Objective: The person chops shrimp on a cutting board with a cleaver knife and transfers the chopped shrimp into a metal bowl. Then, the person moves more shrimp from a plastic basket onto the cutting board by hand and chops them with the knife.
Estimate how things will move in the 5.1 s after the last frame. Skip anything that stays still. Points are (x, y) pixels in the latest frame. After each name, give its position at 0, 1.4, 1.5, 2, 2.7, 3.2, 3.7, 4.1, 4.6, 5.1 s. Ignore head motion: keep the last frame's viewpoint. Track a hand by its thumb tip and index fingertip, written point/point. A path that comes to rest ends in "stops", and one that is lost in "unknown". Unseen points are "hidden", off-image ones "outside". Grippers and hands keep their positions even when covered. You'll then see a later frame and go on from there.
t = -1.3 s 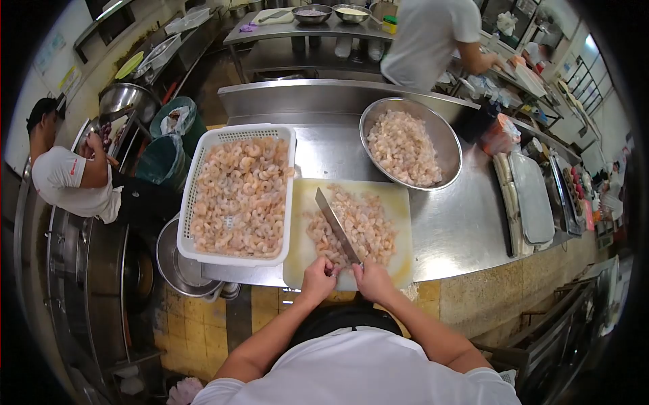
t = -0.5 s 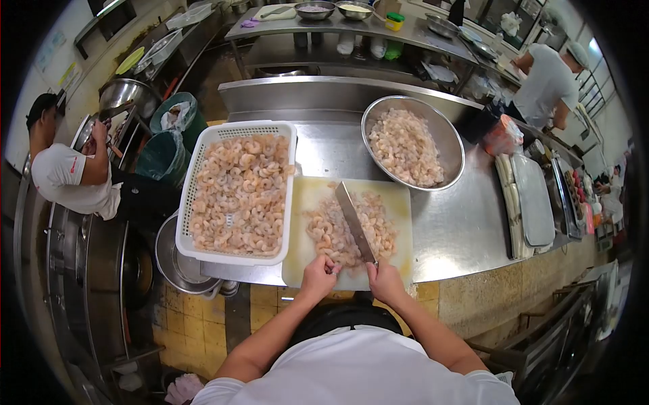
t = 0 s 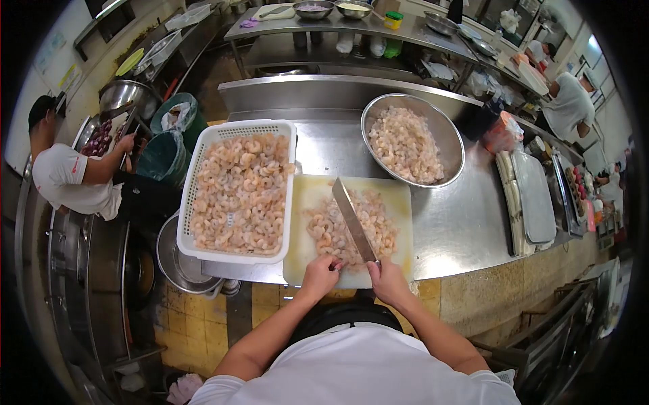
large steel knife: (355, 226) (349, 224) (356, 218) (351, 204) (335, 225) (338, 220) (338, 225) (337, 224) (332, 217) (343, 219)
left hand: (340, 265)/(338, 264) (329, 250)/(322, 241) (322, 231)/(311, 218) (323, 233)/(317, 226) (320, 244)/(310, 227) (320, 244)/(312, 227) (319, 246)/(309, 228) (319, 245)/(309, 231) (318, 241)/(308, 229) (328, 257)/(314, 227)
right hand: (369, 264)/(378, 269) (362, 263)/(370, 268) (368, 260)/(376, 265) (362, 252)/(370, 258) (346, 264)/(354, 268) (347, 258)/(355, 263) (348, 265)/(358, 270) (349, 265)/(355, 270) (347, 263)/(355, 268) (354, 270)/(361, 274)

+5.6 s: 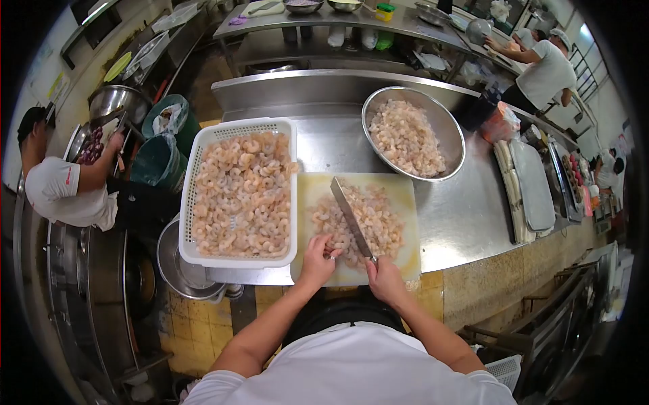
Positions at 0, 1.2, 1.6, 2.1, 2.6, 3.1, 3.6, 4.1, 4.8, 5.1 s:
large steel knife: (353, 223) (346, 228) (344, 228) (353, 219) (359, 217) (346, 218) (346, 219) (354, 216) (379, 206) (373, 217)
left hand: (338, 253)/(331, 238) (334, 254)/(330, 250) (332, 257)/(329, 252) (342, 260)/(340, 255) (349, 250)/(347, 247) (340, 254)/(338, 250) (334, 263)/(329, 253) (336, 243)/(327, 226) (360, 268)/(363, 259) (359, 254)/(358, 245)
right hand: (369, 263)/(377, 267) (361, 268)/(369, 272) (359, 271)/(367, 275) (369, 262)/(377, 266) (377, 257)/(385, 259) (364, 261)/(373, 264) (360, 258)/(369, 261) (369, 257)/(378, 261) (393, 250)/(398, 253) (388, 263)/(395, 266)

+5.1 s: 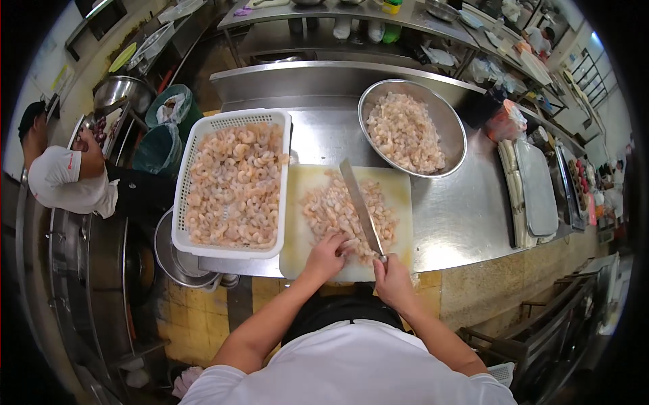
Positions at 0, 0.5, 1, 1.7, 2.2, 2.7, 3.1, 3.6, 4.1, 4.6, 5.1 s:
large steel knife: (363, 213) (346, 211) (330, 205) (322, 209) (328, 200) (314, 203) (332, 206) (341, 210) (353, 197) (330, 205) (324, 201)
left hand: (348, 250)/(348, 240) (315, 244)/(308, 231) (304, 242)/(299, 226) (306, 239)/(296, 219) (314, 238)/(312, 225) (302, 251)/(298, 239) (323, 267)/(320, 255) (315, 254)/(314, 252) (331, 232)/(328, 230) (318, 238)/(315, 231) (307, 239)/(301, 230)
right hand: (376, 261)/(383, 265) (359, 253)/(368, 257) (341, 252)/(351, 258) (333, 249)/(342, 253) (339, 248)/(349, 254) (324, 251)/(334, 254) (345, 246)/(353, 250) (355, 249)/(363, 250) (366, 244)/(374, 248) (347, 249)/(357, 252) (336, 250)/(346, 254)

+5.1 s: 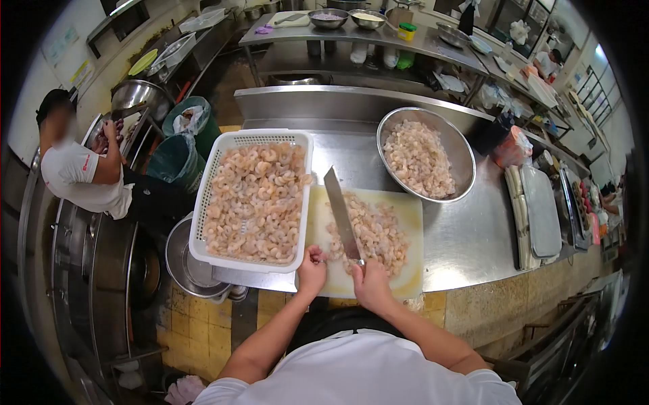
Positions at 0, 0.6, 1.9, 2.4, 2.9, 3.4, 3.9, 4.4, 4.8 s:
large steel knife: (344, 221) (357, 223) (377, 224) (349, 234) (348, 234) (381, 224) (387, 233) (410, 215) (396, 242)
left hand: (323, 256)/(318, 248) (328, 254)/(321, 242) (349, 261)/(346, 256) (337, 266)/(334, 260) (330, 271)/(324, 261) (340, 260)/(335, 247) (340, 211)/(335, 200) (356, 200)/(352, 193) (346, 244)/(344, 239)
right hand: (353, 267)/(362, 271) (366, 260)/(374, 263) (388, 266)/(394, 269) (362, 272)/(369, 275) (357, 275)/(364, 279) (388, 270)/(395, 275) (397, 271)/(404, 274) (424, 248)/(428, 249) (417, 266)/(423, 266)

